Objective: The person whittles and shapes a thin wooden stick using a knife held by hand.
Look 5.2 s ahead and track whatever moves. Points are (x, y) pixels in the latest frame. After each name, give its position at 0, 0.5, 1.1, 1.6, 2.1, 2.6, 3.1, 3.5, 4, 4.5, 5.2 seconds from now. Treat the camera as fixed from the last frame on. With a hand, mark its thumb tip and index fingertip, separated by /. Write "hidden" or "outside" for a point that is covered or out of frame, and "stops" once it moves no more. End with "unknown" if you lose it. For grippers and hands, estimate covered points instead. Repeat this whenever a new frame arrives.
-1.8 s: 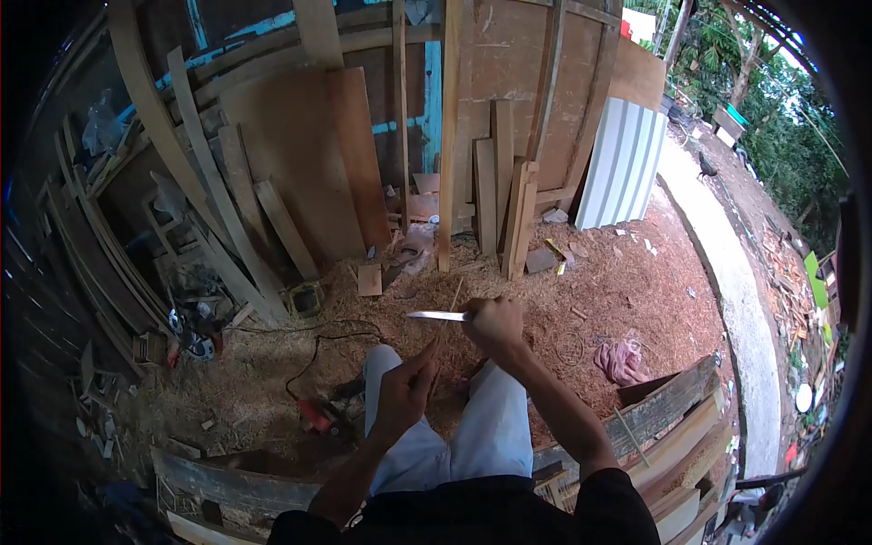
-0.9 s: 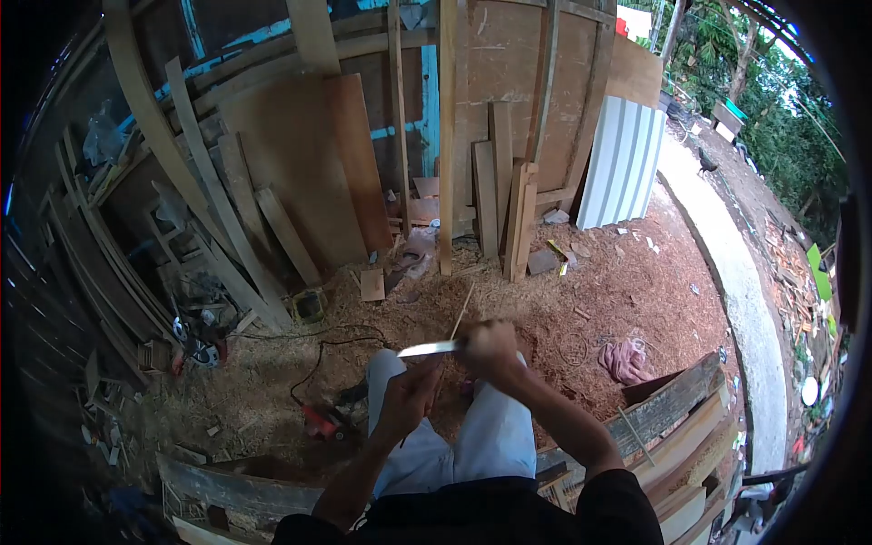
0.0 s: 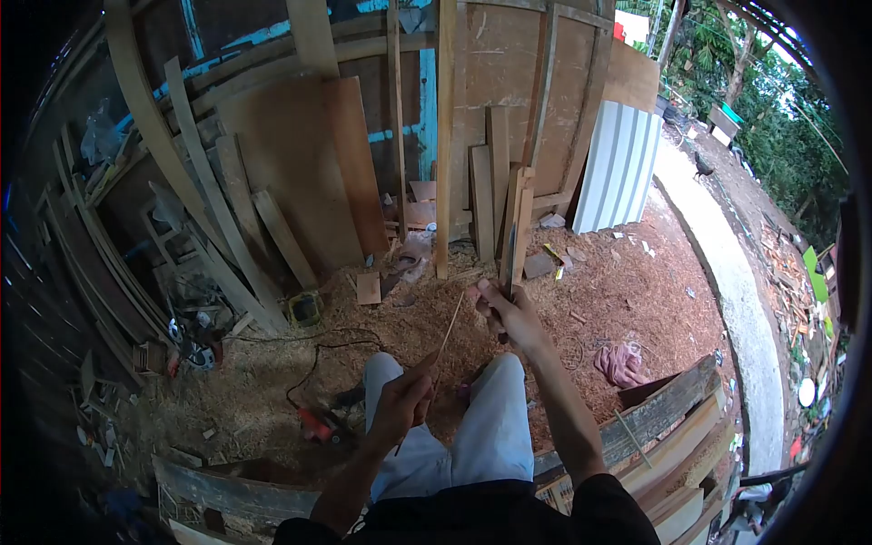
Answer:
knife with steel blade and dark handle: (512, 278) (512, 277) (456, 343) (473, 312) (454, 342) (506, 282) (462, 326) (461, 337) (467, 338) (479, 308) (472, 333)
thin wooden stick: (437, 358) (443, 368) (444, 366) (442, 372) (439, 359) (445, 369) (442, 363) (446, 364) (449, 368) (440, 359) (414, 294)
left hand: (425, 379)/(431, 354) (435, 380)/(445, 359) (442, 367)/(454, 351) (444, 368)/(450, 345) (432, 363)/(440, 344) (438, 380)/(444, 358) (437, 375)/(443, 352) (444, 378)/(449, 352) (443, 378)/(452, 353) (434, 369)/(441, 346) (419, 299)/(424, 297)
right hand: (485, 290)/(475, 295) (469, 299)/(471, 305) (467, 329)/(470, 332) (480, 311)/(478, 308) (458, 337)/(456, 334) (509, 289)/(513, 293) (473, 325)/(466, 321) (473, 329)/(473, 329) (476, 335)/(472, 328) (490, 309)/(486, 308) (454, 340)/(451, 339)

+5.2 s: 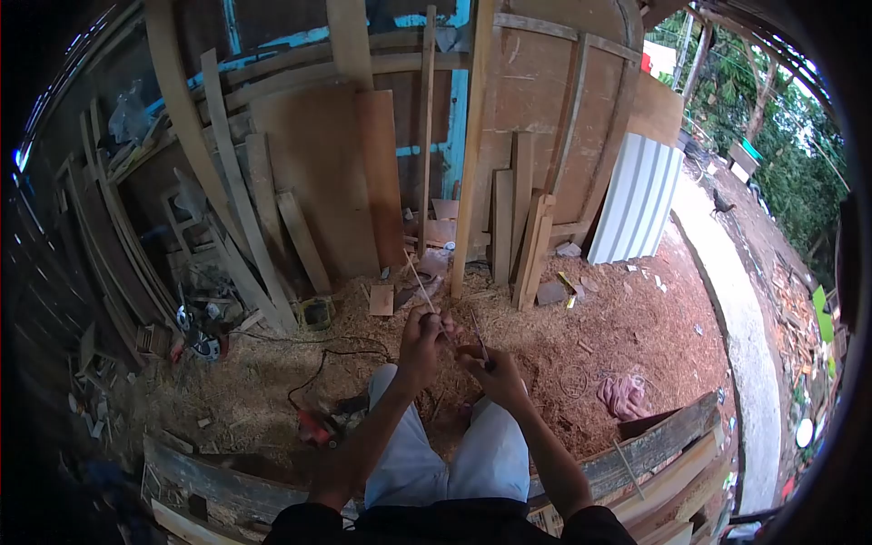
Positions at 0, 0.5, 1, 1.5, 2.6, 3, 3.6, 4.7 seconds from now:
knife with steel blade and dark handle: (484, 352) (528, 318) (521, 307) (480, 347) (482, 334) (501, 296) (515, 292) (476, 333)
thin wooden stick: (432, 309) (447, 330) (455, 357) (486, 298) (485, 300) (478, 294) (475, 283) (492, 294)
left hand: (437, 314)/(442, 313) (405, 319)/(405, 319) (453, 373)/(462, 353) (461, 368)/(472, 344) (457, 373)/(465, 341) (450, 374)/(457, 342) (451, 365)/(459, 335) (439, 354)/(443, 351)
right hand: (466, 357)/(463, 356) (532, 330)/(529, 325) (538, 304)/(535, 269) (489, 330)/(494, 334) (489, 328)/(490, 327) (507, 298)/(507, 298) (517, 309)/(498, 324) (482, 337)/(472, 338)

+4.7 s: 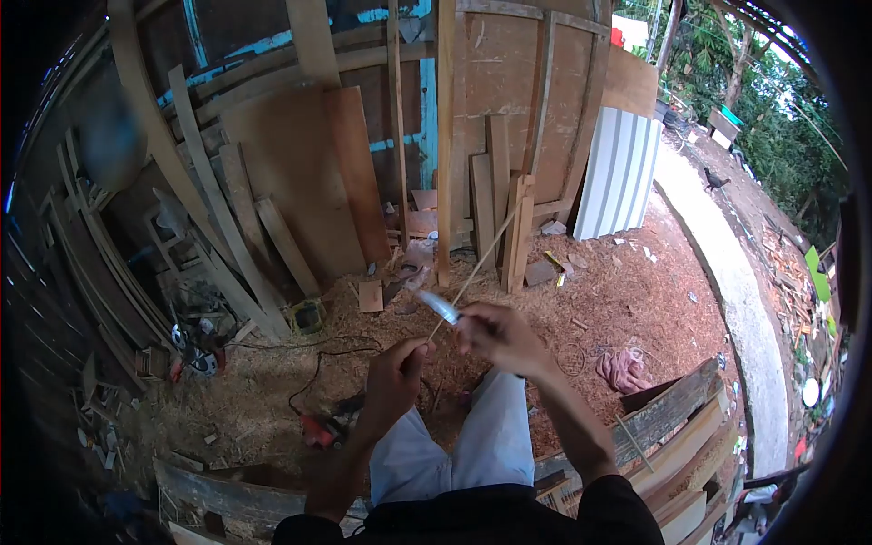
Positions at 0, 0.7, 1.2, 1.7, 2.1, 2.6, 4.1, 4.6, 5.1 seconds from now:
knife with steel blade and dark handle: (458, 320) (454, 316) (441, 331) (459, 315) (490, 277) (468, 306) (453, 317) (478, 311) (451, 337)
right hand: (464, 324)/(454, 326) (454, 311)/(451, 319) (447, 323)/(445, 329) (460, 313)/(457, 322) (486, 283)/(479, 290) (466, 305)/(463, 310) (449, 307)/(446, 315) (475, 294)/(460, 298) (446, 329)/(440, 332)

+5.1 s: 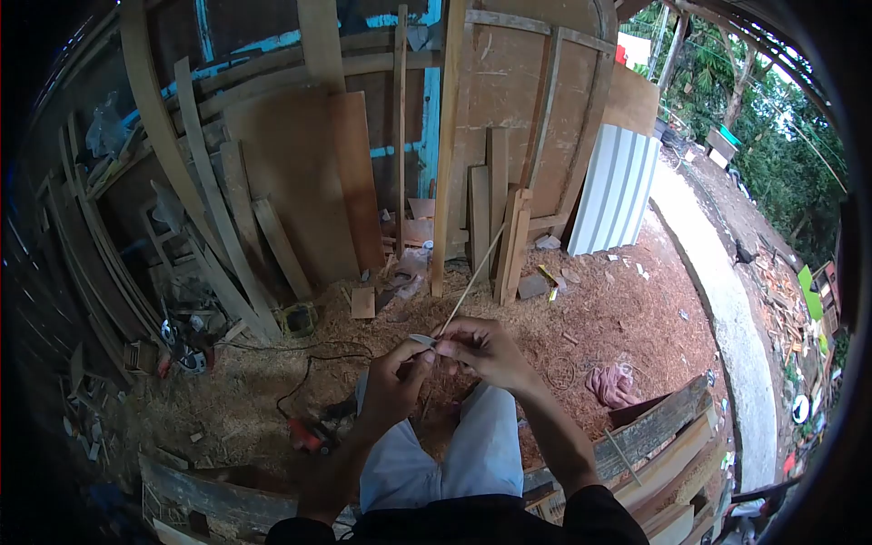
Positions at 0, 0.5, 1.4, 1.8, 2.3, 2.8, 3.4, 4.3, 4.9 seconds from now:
knife with steel blade and dark handle: (450, 349) (462, 336) (500, 308) (483, 317) (526, 303) (483, 320) (469, 341) (475, 320) (521, 311)
thin wooden stick: (467, 290) (475, 297) (467, 321) (471, 319) (444, 317) (467, 324) (464, 324) (459, 326) (462, 339)
left hand: (431, 357)/(438, 353) (435, 357)/(435, 346) (425, 371)/(427, 364) (432, 366)/(433, 361) (406, 366)/(408, 363) (430, 373)/(428, 367) (424, 373)/(427, 368) (430, 371)/(434, 366) (427, 381)/(432, 379)
right hand: (445, 341)/(439, 343) (454, 330)/(453, 342) (489, 301)/(482, 313) (479, 309)/(472, 320) (523, 283)/(513, 293) (482, 311)/(470, 318) (465, 333)/(458, 342) (468, 314)/(467, 323) (515, 286)/(507, 295)

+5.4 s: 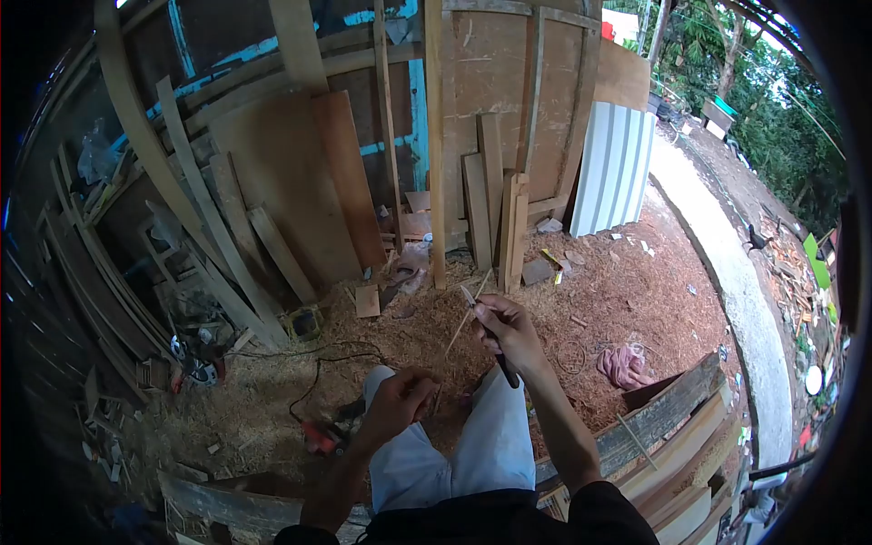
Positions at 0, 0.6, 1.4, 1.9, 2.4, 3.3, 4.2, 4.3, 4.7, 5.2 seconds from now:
knife with steel blade and dark handle: (484, 324) (471, 342) (504, 314) (456, 353) (482, 324) (476, 316) (482, 307) (464, 317) (467, 303) (467, 305)
thin wooden stick: (455, 337) (444, 363) (443, 364) (436, 366) (424, 351) (430, 358) (435, 350) (432, 341) (418, 341) (413, 341)
left hand: (427, 380)/(437, 380) (437, 377)/(445, 365) (433, 383)/(435, 372) (434, 372)/(436, 362) (417, 365)/(420, 358) (423, 372)/(421, 365) (427, 362)/(429, 353) (423, 357)/(425, 350) (407, 354)/(411, 346) (398, 354)/(402, 346)
right hand: (480, 309)/(471, 310) (466, 339)/(458, 342) (496, 311)/(485, 320) (454, 342)/(452, 354) (483, 309)/(466, 316) (473, 316)/(473, 334) (486, 307)/(481, 324) (467, 314)/(468, 331) (474, 303)/(474, 317) (472, 301)/(474, 321)

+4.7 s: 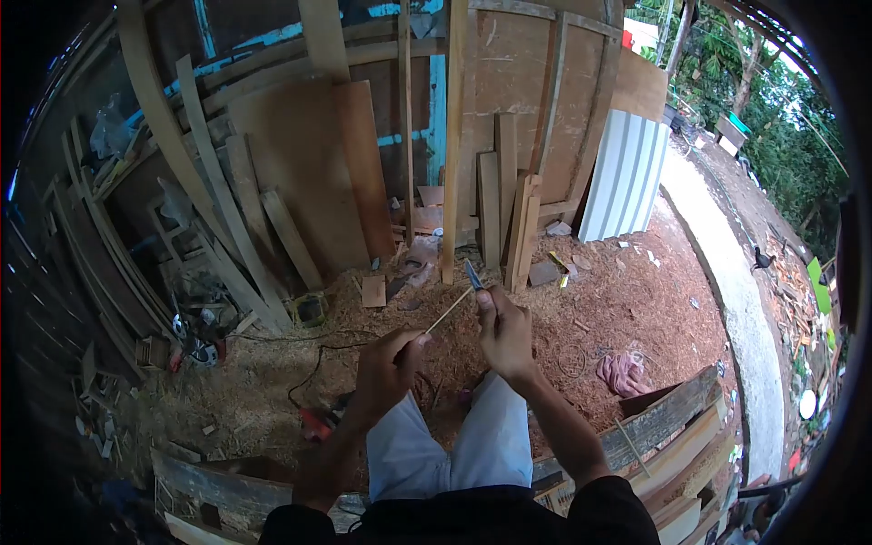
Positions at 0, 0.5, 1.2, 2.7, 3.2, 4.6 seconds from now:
knife with steel blade and dark handle: (482, 294) (483, 296) (457, 328) (472, 296) (459, 322) (502, 268)
thin wooden stick: (432, 328) (427, 328) (442, 315) (444, 312) (441, 318) (440, 329)
left hand: (421, 341)/(425, 333) (412, 340)/(416, 332) (431, 334)/(437, 328) (437, 332)/(443, 321) (432, 339)/(439, 330) (429, 343)/(438, 337)
right hand: (489, 294)/(488, 308) (489, 292)/(488, 312) (461, 331)/(456, 310) (470, 306)/(473, 295) (459, 324)/(458, 312) (502, 273)/(500, 276)

